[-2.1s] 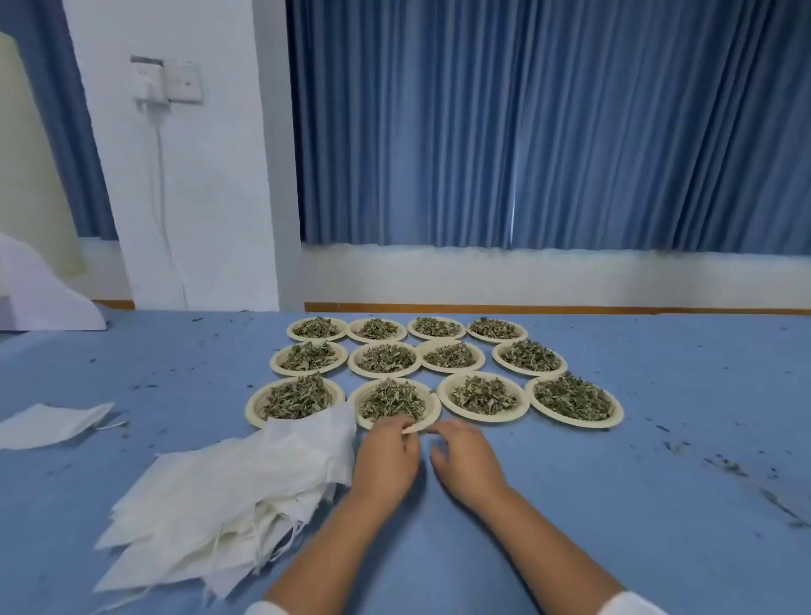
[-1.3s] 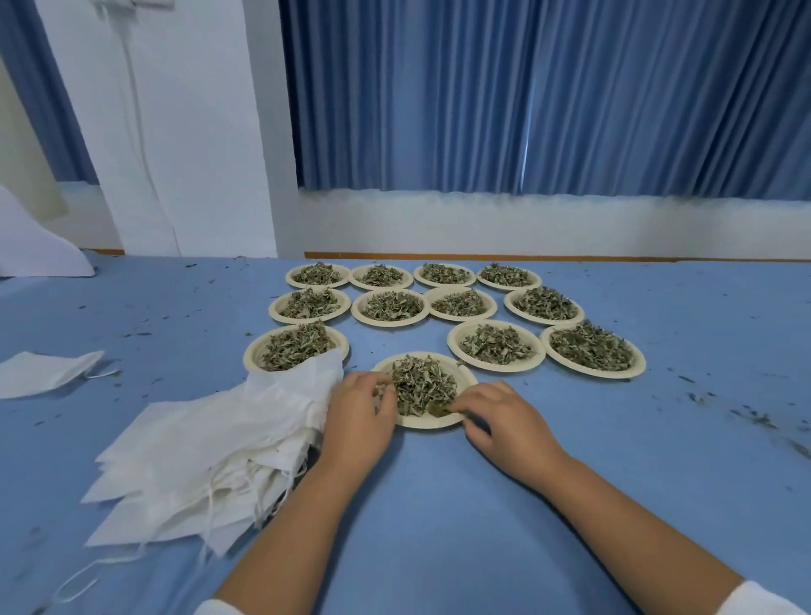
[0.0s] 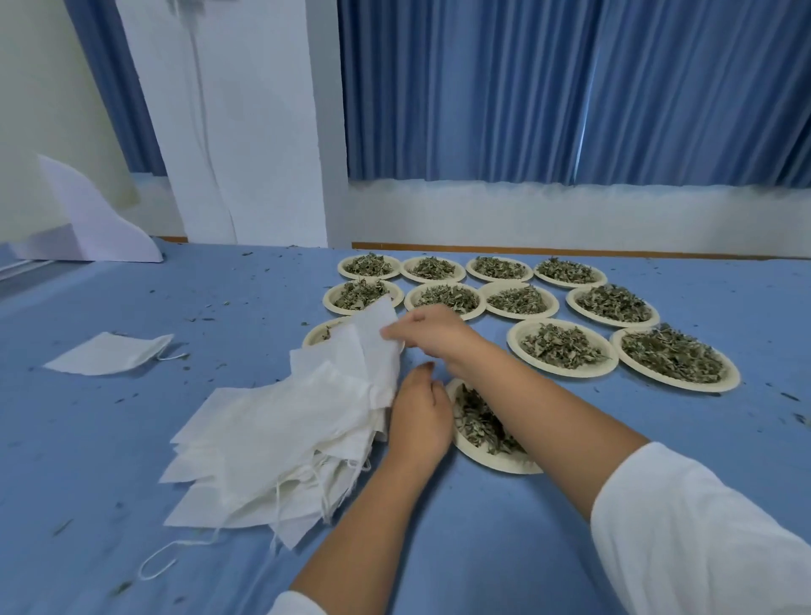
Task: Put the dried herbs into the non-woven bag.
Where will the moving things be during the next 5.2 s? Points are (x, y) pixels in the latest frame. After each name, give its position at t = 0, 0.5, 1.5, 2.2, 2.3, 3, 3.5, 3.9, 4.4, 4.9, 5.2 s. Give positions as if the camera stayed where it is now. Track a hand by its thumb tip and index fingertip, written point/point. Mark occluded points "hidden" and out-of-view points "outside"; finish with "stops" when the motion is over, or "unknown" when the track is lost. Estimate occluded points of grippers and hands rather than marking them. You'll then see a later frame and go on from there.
white non-woven drawstring bag: (371, 340) (404, 295) (449, 316) (508, 295) (518, 297) (465, 309) (469, 329) (455, 334) (463, 363) (475, 364) (480, 364)
dried green herbs: (484, 424) (484, 424) (484, 424) (484, 424) (484, 424) (484, 424) (484, 424) (484, 424) (484, 424) (498, 400) (498, 384)
left hand: (433, 377)/(436, 361) (448, 346)/(418, 319) (444, 338)/(450, 340) (412, 324)/(417, 329) (406, 326)/(399, 325) (464, 341)/(462, 326) (432, 332)/(438, 326) (431, 329)/(433, 323) (447, 355)/(453, 354) (455, 357)/(458, 350) (457, 358)/(465, 358)
right hand: (382, 330)/(391, 336) (425, 273)/(417, 274) (461, 293)/(454, 298) (525, 308)/(520, 314) (528, 308)/(525, 314) (467, 333)/(462, 325) (483, 334)/(490, 327) (455, 347)/(457, 343) (474, 413)/(466, 379) (491, 402)/(485, 383) (497, 381)/(500, 364)

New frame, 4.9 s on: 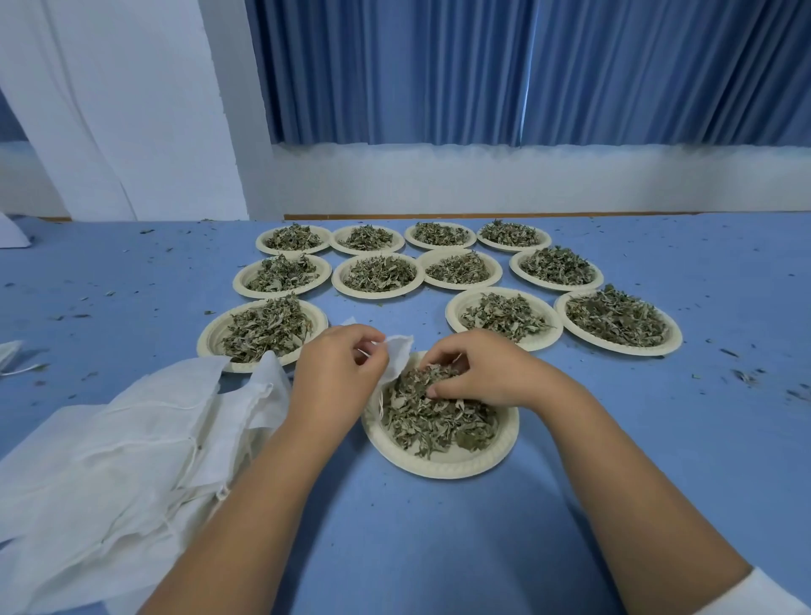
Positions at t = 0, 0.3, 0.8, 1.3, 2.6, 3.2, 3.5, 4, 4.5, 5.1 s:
white non-woven drawstring bag: (393, 354) (398, 353) (395, 358) (396, 368) (404, 369) (396, 369) (400, 369) (400, 364) (405, 373) (408, 371)
dried green herbs: (433, 387) (431, 370) (430, 337) (420, 364) (418, 383) (406, 364) (409, 363) (410, 363) (434, 417) (434, 417)
left hand: (379, 343)/(383, 334) (382, 344)/(391, 343) (383, 341)/(386, 337) (393, 344)/(402, 346) (401, 348)/(408, 349) (385, 344)/(393, 344) (392, 344)/(397, 347) (386, 343)/(395, 345) (399, 347)/(405, 351) (401, 345)/(410, 347)
right hand: (423, 392)/(416, 370) (427, 368)/(429, 349) (432, 333)/(437, 317) (420, 362)/(411, 347) (406, 354)/(415, 344) (398, 384)/(401, 368) (414, 351)/(411, 346) (409, 342)/(409, 354) (408, 362)/(417, 355) (417, 337)/(420, 370)

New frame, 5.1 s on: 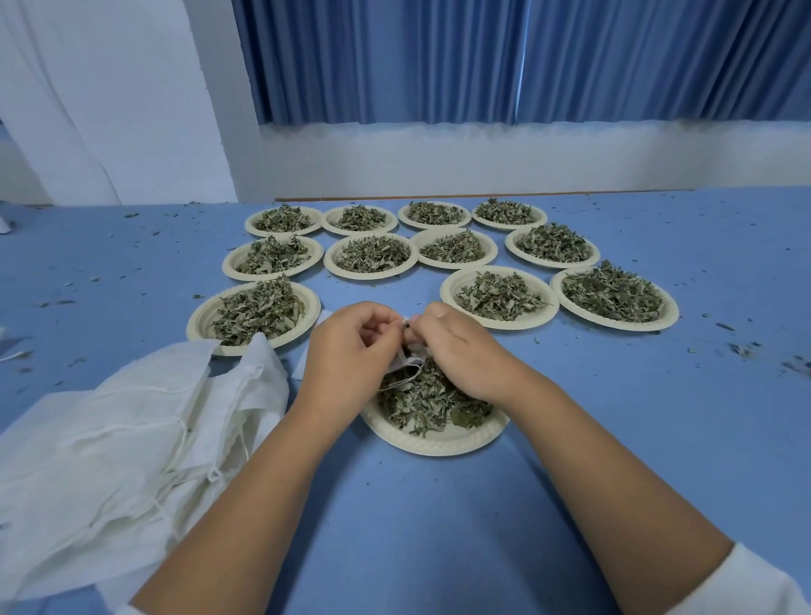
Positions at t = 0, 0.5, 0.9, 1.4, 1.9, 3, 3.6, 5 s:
white non-woven drawstring bag: (402, 350) (400, 342) (399, 341) (399, 341) (396, 349) (418, 353) (418, 353) (390, 338)
dried green herbs: (428, 401) (428, 401) (433, 378) (440, 320) (415, 334) (436, 408) (436, 408) (431, 364)
left hand: (395, 324)/(404, 326) (384, 328)/(394, 329) (382, 326)/(391, 329) (384, 322)/(391, 323) (388, 319)/(396, 320) (418, 331)/(425, 334) (414, 335)/(421, 338) (371, 315)/(378, 314)
right hand: (410, 316)/(414, 348) (418, 401)/(418, 365) (421, 389)/(417, 363) (426, 313)/(433, 296) (399, 342)/(419, 327) (416, 345)/(416, 336) (413, 350)/(410, 340) (411, 374)/(409, 355)

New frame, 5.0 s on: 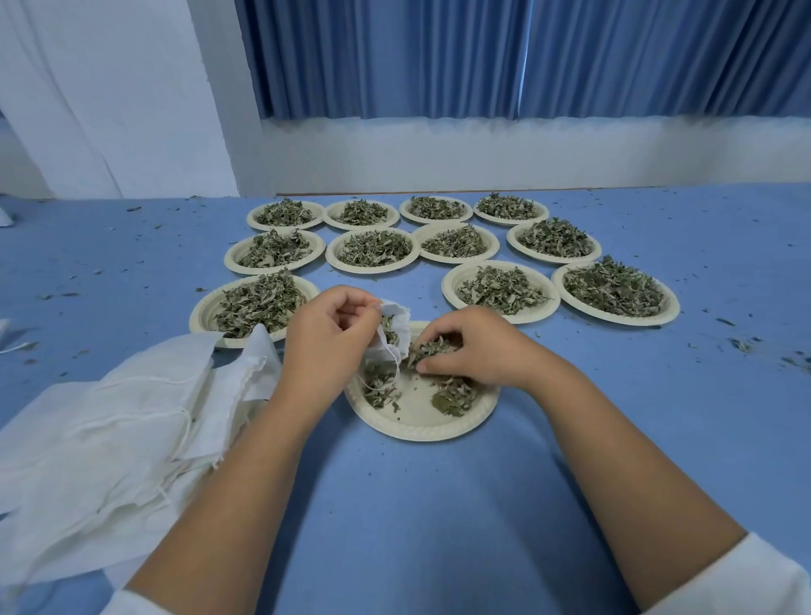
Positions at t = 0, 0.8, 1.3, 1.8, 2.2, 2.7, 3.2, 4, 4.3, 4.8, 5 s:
dried green herbs: (432, 356) (430, 328) (431, 321) (434, 324) (423, 335) (416, 336) (426, 358) (433, 385) stops
left hand: (373, 308)/(380, 307) (383, 306)/(391, 304) (381, 305)/(388, 306) (370, 300)/(379, 301) (384, 309)/(394, 310) (396, 318)/(403, 321) (396, 313)/(405, 315) (376, 298)/(384, 301) (382, 306)/(392, 307) (393, 312)/(402, 312) (376, 300)/(384, 302)
right hand: (413, 366)/(411, 348) (404, 324)/(405, 313) (413, 303)/(412, 294) (416, 314)/(420, 303) (408, 336)/(407, 330) (414, 337)/(407, 313) (398, 327)/(414, 311) (409, 334)/(407, 316) (416, 332)/(426, 321) (413, 342)/(395, 363) (410, 328)/(392, 326)

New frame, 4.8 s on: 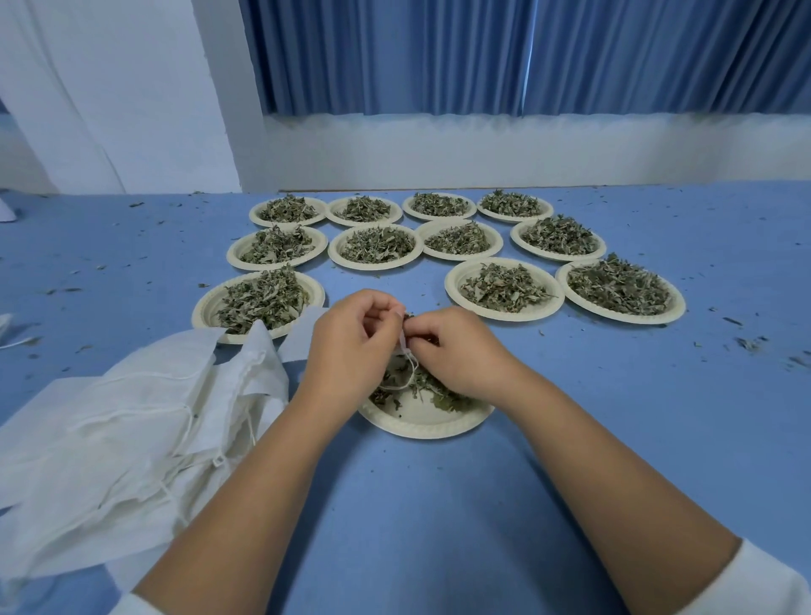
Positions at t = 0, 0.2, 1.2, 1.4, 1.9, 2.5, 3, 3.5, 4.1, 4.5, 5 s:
white non-woven drawstring bag: (399, 336) (391, 325) (396, 328) (388, 322) (390, 322) (392, 322) (360, 305) (324, 290) (381, 319) (392, 328) (382, 331)
dried green herbs: (433, 389) (433, 389) (433, 389) (433, 389) (428, 369) (449, 324) (455, 313) (446, 331) (450, 312) (418, 321) (424, 330)
left hand: (396, 309)/(405, 309) (378, 297)/(387, 298) (380, 301)/(388, 302) (365, 296)/(376, 298) (371, 298)/(379, 300) (375, 296)/(382, 298) (330, 276)/(339, 277) (278, 264)/(289, 259) (356, 284)/(366, 284) (383, 297)/(393, 300) (401, 313)/(411, 315)
right hand: (416, 340)/(397, 361) (413, 325)/(395, 323) (422, 322)/(398, 321) (421, 377)/(418, 356) (413, 395)/(399, 355) (427, 319)/(429, 310) (429, 307)/(433, 297) (428, 324)/(433, 318) (430, 299)/(433, 289) (407, 310)/(407, 298) (409, 338)/(407, 323)

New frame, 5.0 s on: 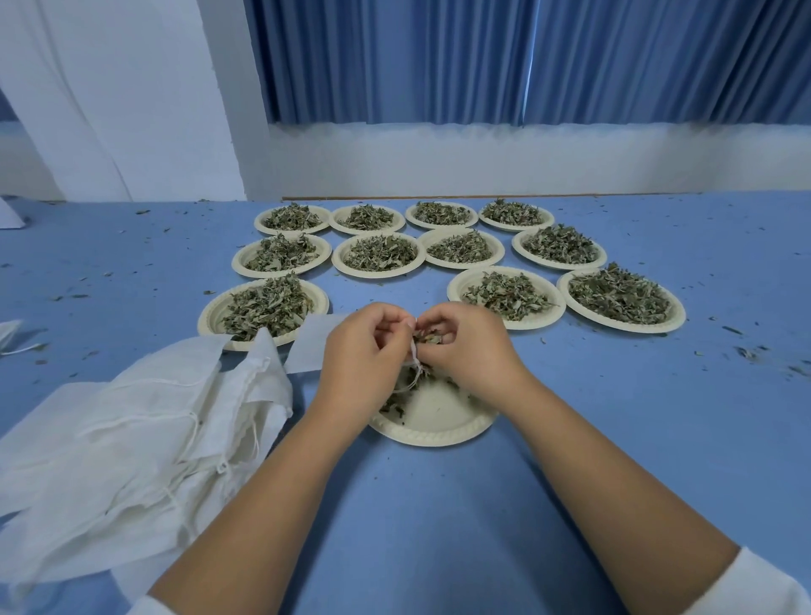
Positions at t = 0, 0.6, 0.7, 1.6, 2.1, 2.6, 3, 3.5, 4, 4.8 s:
white non-woven drawstring bag: (387, 339) (398, 340) (398, 340) (397, 340) (416, 341) (409, 339) (398, 340) (383, 327) stops
dried green herbs: (428, 339) (414, 346) (414, 345) (388, 395) (388, 395) (388, 395) (388, 395) (388, 395) (393, 387) (404, 379)
left hand: (405, 321)/(415, 323) (397, 313)/(405, 315) (396, 311)/(404, 314) (389, 305)/(399, 311) (407, 311)/(416, 317) (397, 306)/(407, 311) (386, 304)/(396, 309) (360, 291)/(368, 299) stops
right hand: (412, 346)/(411, 331) (405, 331)/(415, 325) (405, 326)/(409, 325) (412, 332)/(400, 317) (406, 341)/(411, 346) (406, 318)/(405, 334) (391, 328)/(394, 340) (376, 399)/(382, 367) (407, 368)/(390, 352) (380, 400)/(372, 377)

